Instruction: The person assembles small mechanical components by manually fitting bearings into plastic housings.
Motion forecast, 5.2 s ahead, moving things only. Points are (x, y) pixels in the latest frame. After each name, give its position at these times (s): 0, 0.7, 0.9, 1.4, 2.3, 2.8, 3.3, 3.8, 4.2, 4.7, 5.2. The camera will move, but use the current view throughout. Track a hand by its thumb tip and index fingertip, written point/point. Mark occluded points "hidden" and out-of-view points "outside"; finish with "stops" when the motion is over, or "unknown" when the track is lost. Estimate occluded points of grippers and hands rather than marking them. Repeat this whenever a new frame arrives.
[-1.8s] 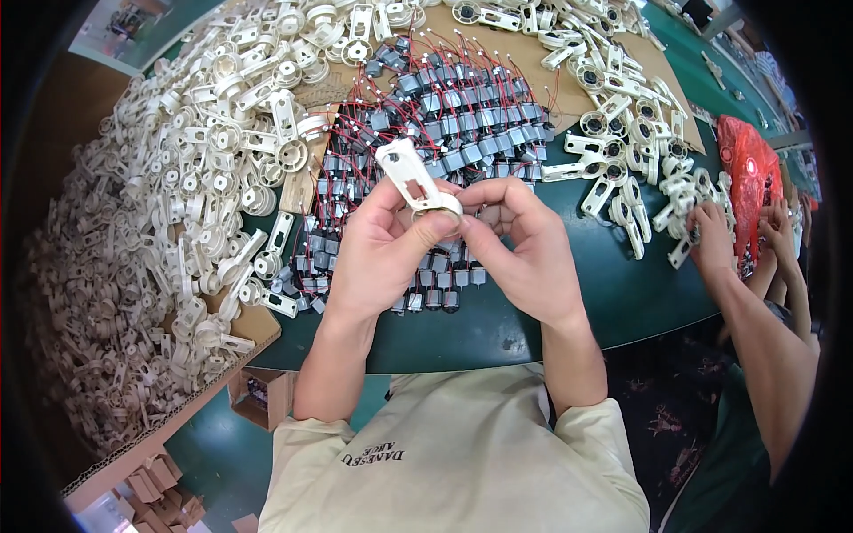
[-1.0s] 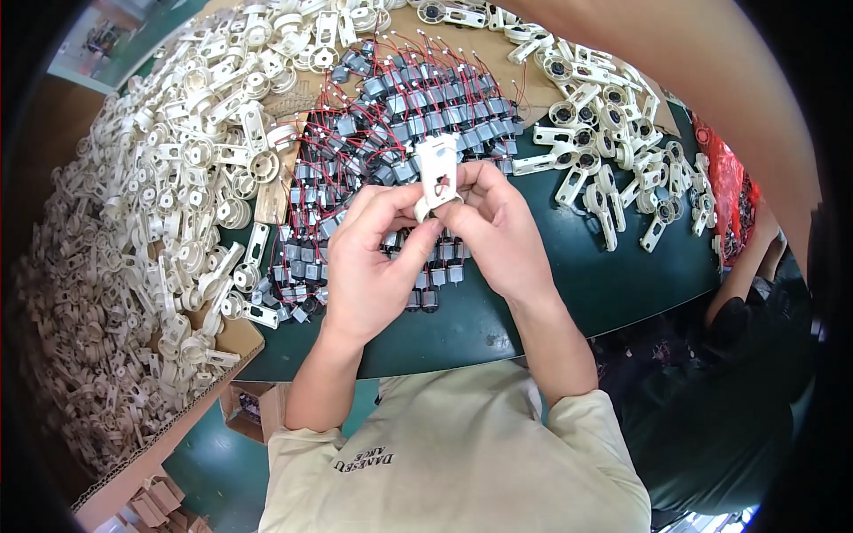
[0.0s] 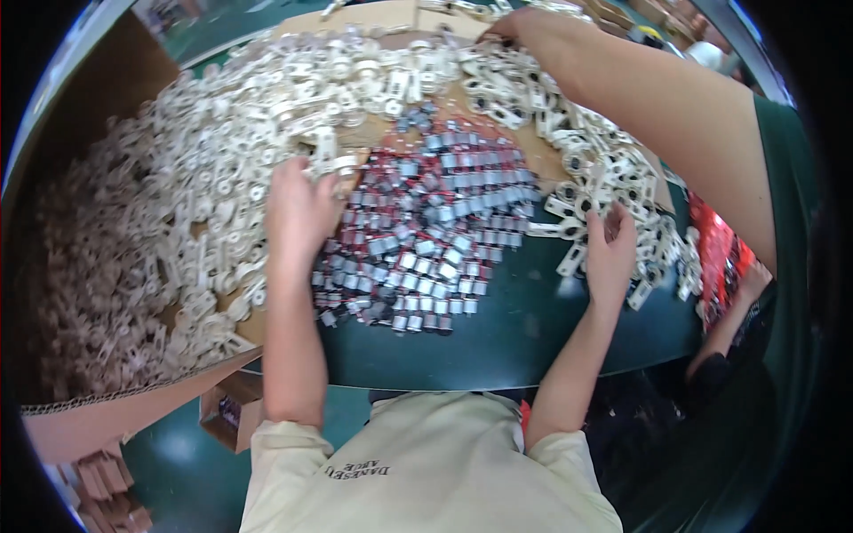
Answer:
white plastic housing: hidden (326, 158) (352, 163) (339, 171) (413, 183) (436, 200) (451, 208) (452, 209) (449, 211) (446, 208) (440, 216)
small motor with red wires: hidden hidden hidden hidden (476, 244) (461, 245) (471, 236) (471, 242) (467, 237) (455, 239) (446, 243)
left hand: (334, 179)/(311, 168) (339, 179)/(313, 160) (350, 179)/(333, 168) (343, 183)/(358, 163) (401, 202)/(417, 185) (430, 232)/(432, 198) (444, 246)/(441, 208) (450, 248)/(443, 210) (449, 253)/(447, 221) stops
right hand: (589, 214)/(609, 206) (502, 179)/(520, 172) (506, 185)/(519, 175) (501, 221)/(508, 195) (463, 248)/(465, 231) (455, 252)/(458, 234) (465, 251)/(470, 223) (463, 249)/(468, 224) (467, 250)/(470, 230) (461, 254)/(467, 232) (464, 249)/(468, 222)

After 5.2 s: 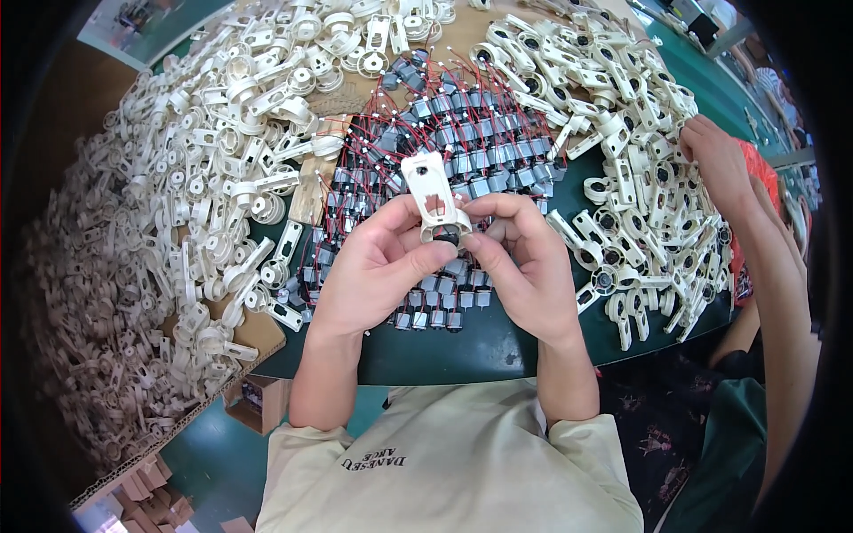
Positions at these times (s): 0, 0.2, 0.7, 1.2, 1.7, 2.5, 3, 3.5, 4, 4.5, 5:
white plastic housing: (436, 203) (426, 198) (456, 188) (480, 209) (470, 194) hidden hidden hidden hidden hidden hidden
small motor with red wires: (446, 236) (442, 231) (463, 223) (478, 238) (468, 230) hidden hidden hidden hidden hidden hidden
white plastic housing: hidden hidden hidden hidden hidden hidden (323, 181) (357, 171) (387, 173) (403, 185) (436, 203)
small motor with red wires: hidden hidden hidden hidden hidden hidden hidden (517, 190) (453, 267) (452, 257) (458, 256)
left hand: (447, 251)/(445, 198) (447, 246)/(446, 197) (453, 238)/(449, 198) (469, 247)/(461, 222) (473, 249)/(460, 211) (309, 167)/(302, 145) (305, 198)/(319, 151) (380, 204)/(339, 176) (409, 221)/(379, 154) (431, 250)/(400, 172) (445, 274)/(434, 204)
right hand: (469, 243)/(472, 208) (469, 243)/(469, 211) (473, 226)/(476, 198) (479, 227)/(481, 205) (471, 239)/(475, 203) (575, 177)/(575, 169) (527, 183)/(533, 168) (513, 201)/(519, 175) (454, 271)/(453, 256) (457, 260)/(449, 237) (457, 273)/(451, 241)

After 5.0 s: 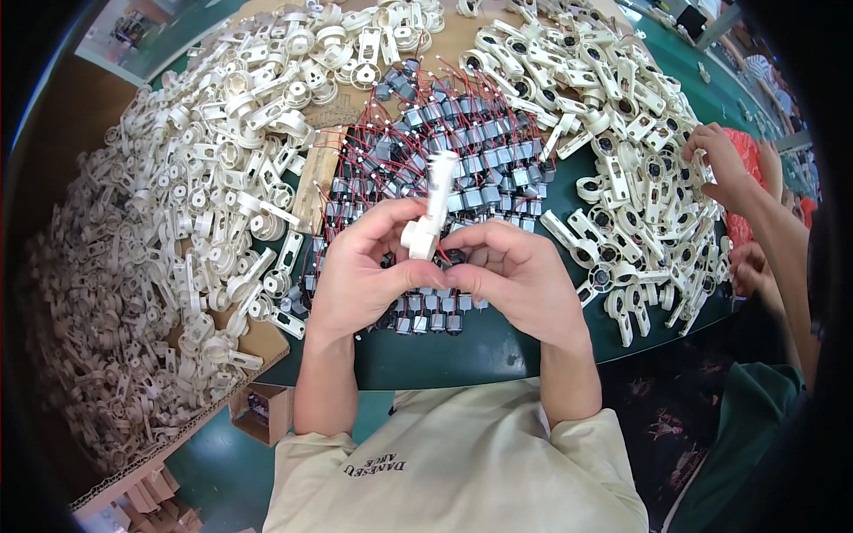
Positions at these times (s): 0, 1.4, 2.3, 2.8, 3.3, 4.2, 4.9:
white plastic housing: (431, 208) (403, 200) (457, 206) (441, 201) (586, 129) (617, 118) (617, 118)
small motor with red wires: (454, 259) (426, 228) (466, 239) (455, 232) (579, 155) (608, 135) (608, 135)
white plastic housing: hidden hidden hidden hidden hidden (358, 171) (377, 180)
small motor with red wires: hidden hidden hidden hidden hidden (496, 234) (444, 255)
left hand: (442, 276)/(429, 209) (431, 235)/(427, 193) (460, 249)/(460, 217) (457, 248)/(448, 207) (287, 214)/(282, 189) (338, 192)/(352, 186) (369, 206)/(384, 172)
right hand: (454, 275)/(448, 244) (454, 247)/(450, 207) (463, 230)/(470, 214) (459, 238)/(463, 204) (584, 173)/(590, 156) (485, 248)/(476, 209) (440, 277)/(438, 243)

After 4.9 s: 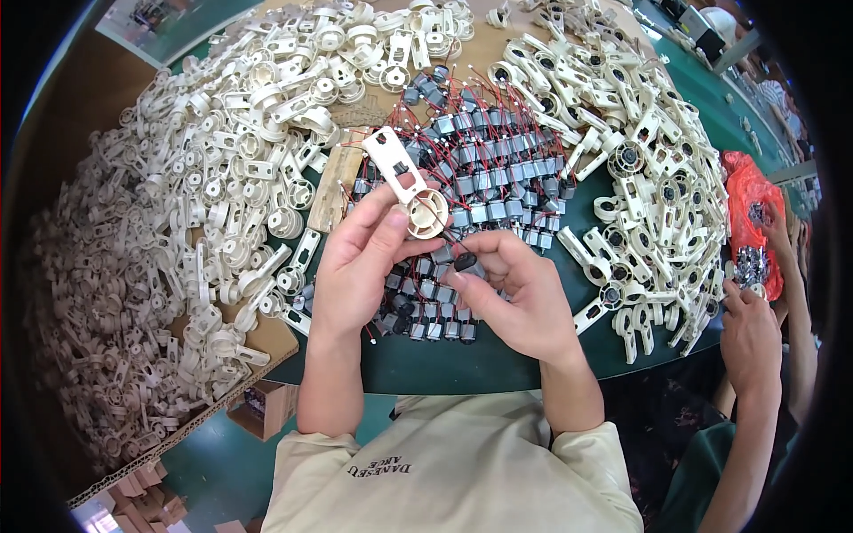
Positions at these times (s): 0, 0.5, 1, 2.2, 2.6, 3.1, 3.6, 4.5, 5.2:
white plastic housing: (407, 184) (463, 208) (468, 215) (454, 205) (451, 214) (479, 213) (492, 226) hidden (594, 202)
small motor with red wires: (467, 264) (479, 244) (480, 247) (459, 241) (451, 250) (484, 247) (495, 254) hidden hidden
left hand: (398, 209)/(413, 176) (449, 246)/(448, 198) (458, 256)/(462, 217) (465, 256)/(461, 210) (464, 245)/(466, 220) (479, 261)/(476, 227) (479, 263)/(475, 242) (297, 222)/(269, 208) (349, 205)/(345, 166)
right hand: (461, 285)/(461, 252) (477, 261)/(480, 230) (477, 265)/(485, 239) (488, 255)/(491, 227) (478, 264)/(477, 239) (491, 246)/(497, 226) (494, 244)/(499, 227) (607, 195)/(618, 177) (537, 235)/(538, 224)

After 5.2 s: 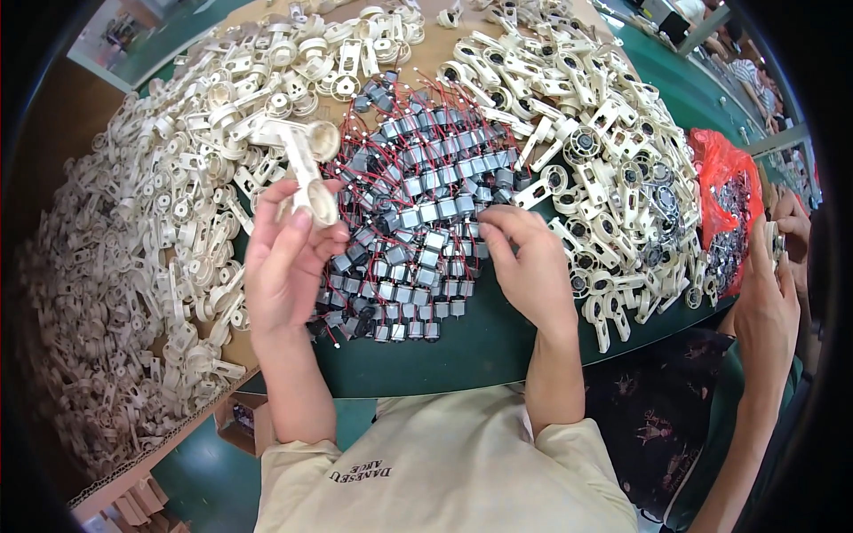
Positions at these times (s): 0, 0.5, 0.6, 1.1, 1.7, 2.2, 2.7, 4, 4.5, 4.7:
white plastic housing: (308, 180) (355, 191) (371, 194) (421, 212) (426, 217) (399, 199) (387, 197) (409, 217) (435, 213) (444, 216)
small motor with red wires: hidden (489, 222) (481, 241) hidden hidden (456, 260) (436, 274) (414, 254) (442, 247) (451, 250)
white plastic housing: (296, 136) (307, 187) stops
left hand: (301, 215)/(296, 177) (330, 221)/(370, 179) (360, 231)/(382, 186) (411, 261)/(410, 205) (417, 266)/(419, 212) (407, 250)/(398, 205) (405, 252)/(387, 195) (414, 244)/(420, 223) (436, 262)/(434, 224) (443, 263)/(440, 229)
right hand: (494, 228)/(495, 217) (497, 213)/(500, 215) (494, 221)/(491, 220) (441, 261)/(444, 257) (454, 257)/(453, 255) (456, 260)/(448, 244) (444, 287)/(431, 260) (437, 261)/(438, 230) (456, 243)/(453, 220) (455, 244)/(456, 223)

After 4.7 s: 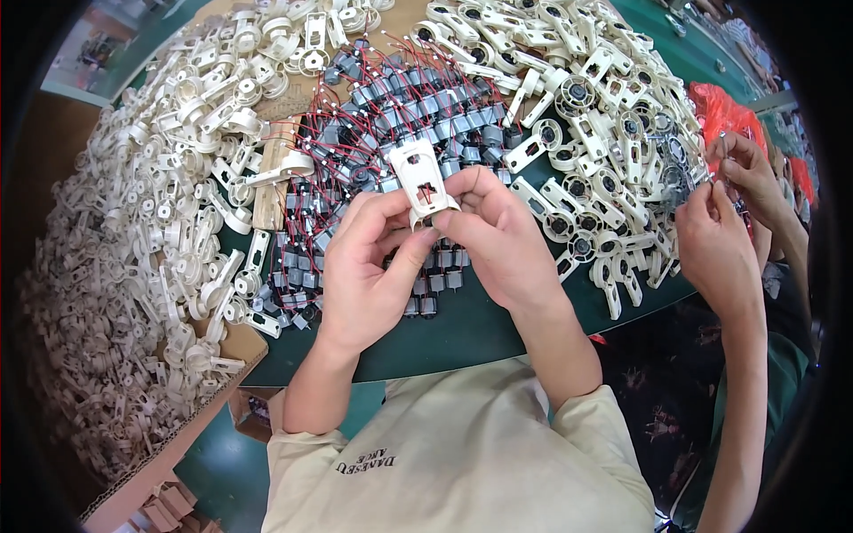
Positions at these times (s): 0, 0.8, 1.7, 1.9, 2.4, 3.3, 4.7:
white plastic housing: (424, 183) (561, 100) hidden hidden hidden hidden hidden
small motor with red wires: (435, 219) (555, 119) hidden hidden hidden hidden hidden
white plastic housing: (281, 169) (281, 169) (281, 175) (368, 177) (376, 177) (407, 195) (389, 188)
small motor with red wires: hidden hidden (459, 255) (413, 245) (478, 256) (436, 226) (402, 226)
left hand: (428, 233)/(421, 197) (327, 194)/(312, 162) (273, 194)/(281, 165) (317, 206)/(346, 169) (373, 215)/(375, 171) (413, 244)/(376, 166) (408, 223)/(409, 189)
right hand: (438, 212)/(438, 189) (558, 140)/(563, 124) (450, 229)/(441, 229) (412, 245)/(417, 248) (437, 239)/(442, 236) (433, 247)/(431, 212) (433, 225)/(428, 209)

